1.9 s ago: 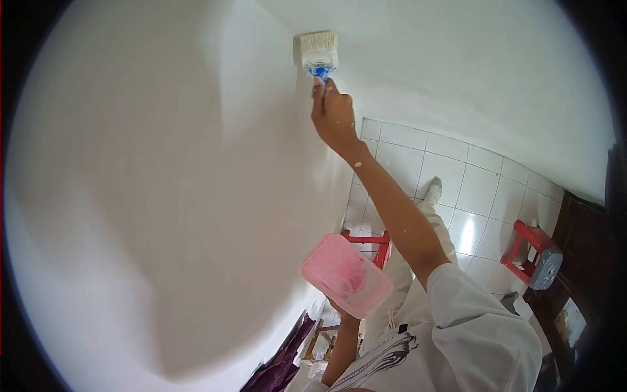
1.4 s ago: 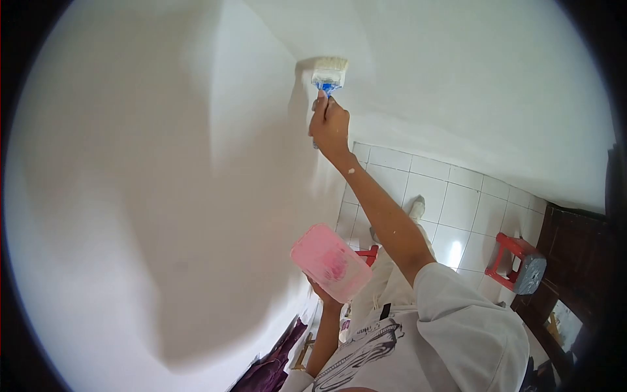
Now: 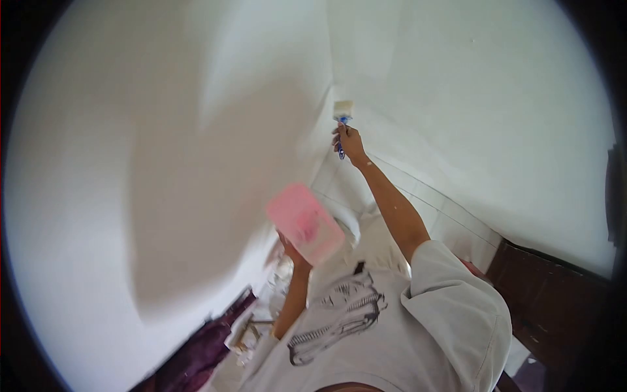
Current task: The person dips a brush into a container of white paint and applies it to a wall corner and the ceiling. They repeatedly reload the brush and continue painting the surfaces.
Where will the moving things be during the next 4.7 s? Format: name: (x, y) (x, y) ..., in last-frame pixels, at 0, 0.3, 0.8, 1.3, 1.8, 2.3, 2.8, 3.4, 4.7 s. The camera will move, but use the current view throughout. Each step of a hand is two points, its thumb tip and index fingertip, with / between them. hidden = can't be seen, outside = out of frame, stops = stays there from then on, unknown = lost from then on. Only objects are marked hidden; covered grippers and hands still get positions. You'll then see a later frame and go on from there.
blue-handled paintbrush: (343, 118) (376, 193) (434, 253) (422, 276) (466, 290) (479, 303) (493, 295) (443, 244) (346, 105)
pink plastic paint container: (306, 224) (303, 210) (338, 197) (375, 214) (426, 248) (453, 270) (440, 267) (355, 250) (309, 216)
left hand: (283, 229)/(288, 214) (285, 210)/(305, 191) (345, 201)/(371, 191) (347, 220)/(378, 201) (397, 269)/(413, 237) (432, 295)/(434, 264) (417, 289)/(425, 262) (331, 269)/(338, 241) (277, 220)/(295, 207)
right hand: (339, 125)/(335, 133) (381, 213)/(374, 205) (429, 263)/(437, 235) (449, 293)/(439, 282) (482, 302)/(474, 295) (492, 309)/(483, 307) (496, 303)/(497, 294) (447, 259)/(439, 236) (342, 109)/(339, 117)

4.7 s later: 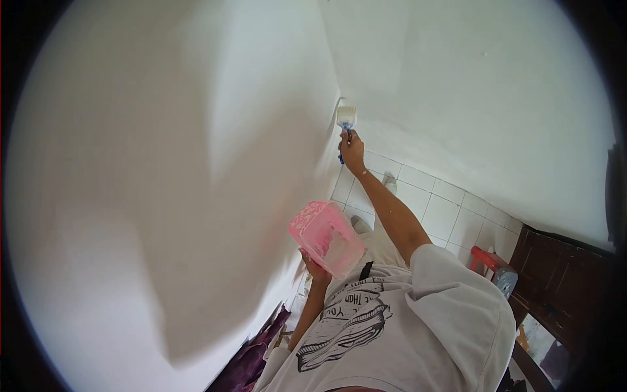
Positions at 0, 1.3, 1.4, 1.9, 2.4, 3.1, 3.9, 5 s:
blue-handled paintbrush: (347, 123) (337, 120) (341, 101) (358, 124) (355, 134) (356, 151) (369, 130) (375, 135)
right hand: (343, 128)/(342, 136) (333, 121)/(329, 129) (335, 102)/(327, 111) (348, 123)/(344, 129) (349, 141)/(344, 151) (347, 145)/(348, 151) (355, 136)/(350, 143) (361, 137)/(355, 144)

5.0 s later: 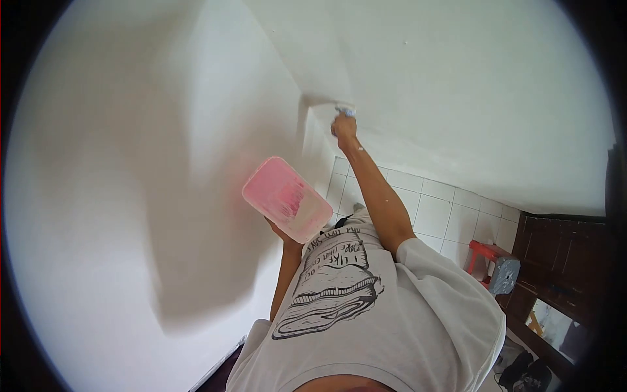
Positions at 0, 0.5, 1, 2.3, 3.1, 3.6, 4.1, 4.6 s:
blue-handled paintbrush: (345, 112) (346, 133) (343, 118) (345, 135) (330, 105) (330, 126) (325, 98) (304, 107)
right hand: (332, 114)/(328, 121) (345, 131)/(339, 142) (341, 126)/(338, 137) (335, 134)/(333, 136) (319, 109)/(313, 111) (327, 123)/(327, 127) (322, 108)/(321, 109) (305, 116)/(301, 121)

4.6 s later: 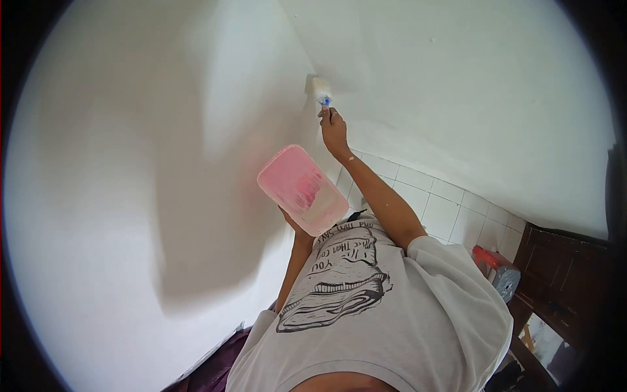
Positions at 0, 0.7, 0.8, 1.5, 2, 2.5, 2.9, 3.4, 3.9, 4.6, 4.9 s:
blue-handled paintbrush: (324, 99) (348, 96) (331, 72) (314, 71) (326, 79) (345, 103) (361, 109) (350, 89) (343, 156) (357, 243) (380, 237)
pink plastic paint container: (303, 190) hidden hidden hidden hidden hidden hidden hidden (295, 196) (307, 183) (338, 184)
right hand: (325, 108)/(321, 113) (337, 96)/(333, 107) (321, 79)/(318, 89) (314, 86)/(313, 89) (324, 86)/(315, 100) (337, 102)/(330, 111) (356, 117)/(356, 120) (347, 98)/(345, 109) (347, 165)/(353, 177) (370, 266)/(374, 255) (398, 260)/(399, 243)

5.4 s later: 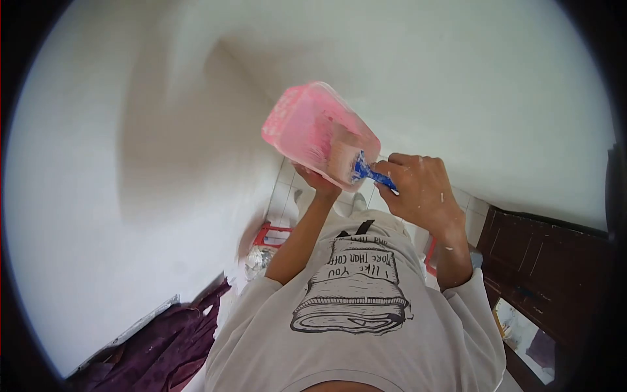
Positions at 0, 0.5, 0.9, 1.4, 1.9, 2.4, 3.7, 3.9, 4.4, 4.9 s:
blue-handled paintbrush: (359, 168) (417, 169) (414, 175) (426, 176) (425, 176) (434, 174) (398, 177) (384, 171) (277, 90) (221, 18)
pink plastic paint container: (320, 135) (352, 147) (368, 148) (371, 142) (366, 144) (353, 145) (340, 141) (305, 160) (242, 162) (223, 157)
left hand: (293, 156)/(299, 126) (318, 171)/(331, 135) (336, 176)/(345, 136) (335, 168)/(352, 131) (337, 173)/(344, 132) (321, 170)/(333, 138) (326, 180)/(312, 153) (277, 186)/(290, 153) (214, 177)/(231, 154) (195, 167)/(217, 148)
right hand: (386, 181)/(382, 169) (445, 187)/(440, 174) (436, 188)/(432, 175) (449, 193)/(443, 173) (447, 188)/(441, 171) (455, 190)/(452, 189) (422, 191)/(419, 180) (417, 182)/(413, 174) (283, 105)/(279, 105) (214, 35)/(218, 38)

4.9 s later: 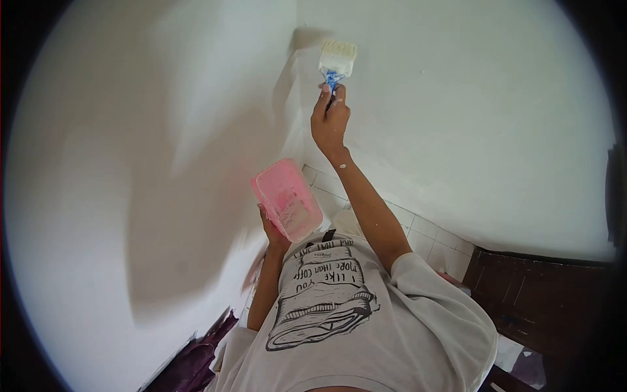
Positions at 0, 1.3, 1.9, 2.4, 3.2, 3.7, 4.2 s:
blue-handled paintbrush: (334, 73) (342, 143) (343, 122) (333, 122) outside (350, 20) outside
right hand: (326, 89)/(324, 90) (336, 138)/(331, 137) (333, 123)/(332, 120) (325, 119)/(323, 114) (344, 10)/(332, 7) (339, 32)/(328, 34) outside

